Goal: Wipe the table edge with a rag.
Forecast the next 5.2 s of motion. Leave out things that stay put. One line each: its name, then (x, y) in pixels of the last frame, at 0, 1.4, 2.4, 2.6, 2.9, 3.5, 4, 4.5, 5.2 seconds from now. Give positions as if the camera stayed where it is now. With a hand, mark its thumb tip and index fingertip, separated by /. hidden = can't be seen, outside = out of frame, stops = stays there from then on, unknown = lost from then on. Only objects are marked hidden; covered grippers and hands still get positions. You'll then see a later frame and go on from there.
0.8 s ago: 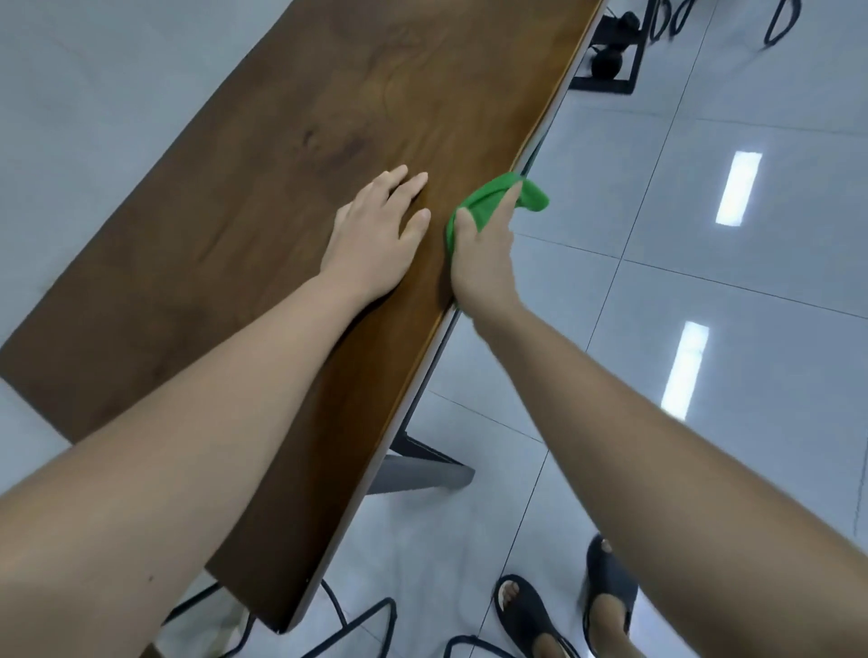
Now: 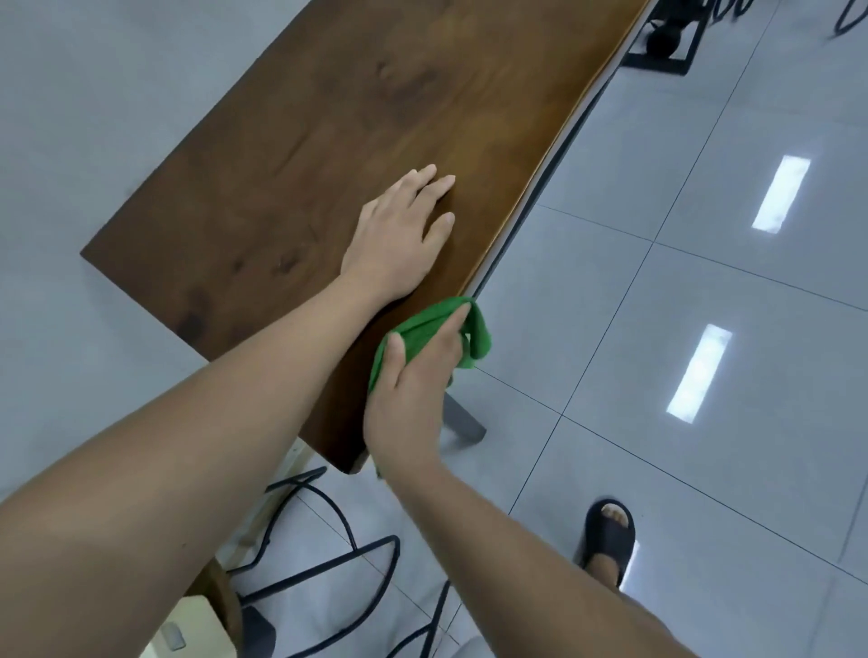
green rag: (431, 336) (499, 203) (303, 408) (324, 382) (307, 391) (249, 334) (152, 263) (190, 300) (288, 394)
left hand: (445, 213)/(445, 178) (386, 255)/(377, 225) (187, 405)/(141, 397) (223, 396)/(187, 378) (222, 396)/(202, 388) (185, 315)/(150, 327) (95, 249)/(73, 266) (144, 292)/(121, 302) (301, 382)/(225, 383)
right hand: (399, 333)/(465, 306) (464, 226)/(489, 186) (205, 389)/(174, 366) (192, 327)/(167, 301) (164, 287)/(155, 266) (156, 280)/(144, 263) (167, 273)/(144, 256) (147, 260)/(130, 237) (155, 304)/(146, 275)

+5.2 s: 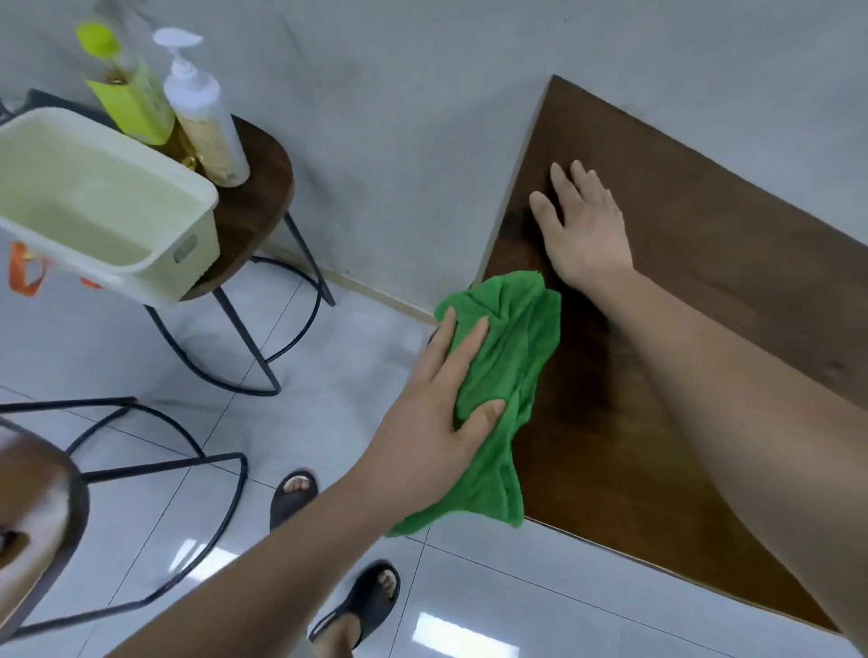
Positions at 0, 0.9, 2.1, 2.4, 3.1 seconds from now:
green rag: (488, 387) (549, 171) (495, 389) (521, 401) (632, 442)
left hand: (503, 399)/(488, 314) (572, 130)/(554, 85) (498, 385)/(482, 311) (565, 410)/(559, 333) (649, 388)/(653, 324)
right hand: (538, 191)/(558, 166) (581, 167)/(588, 147) (597, 285)/(607, 247) (673, 367)/(684, 328) (703, 387)/(711, 361)

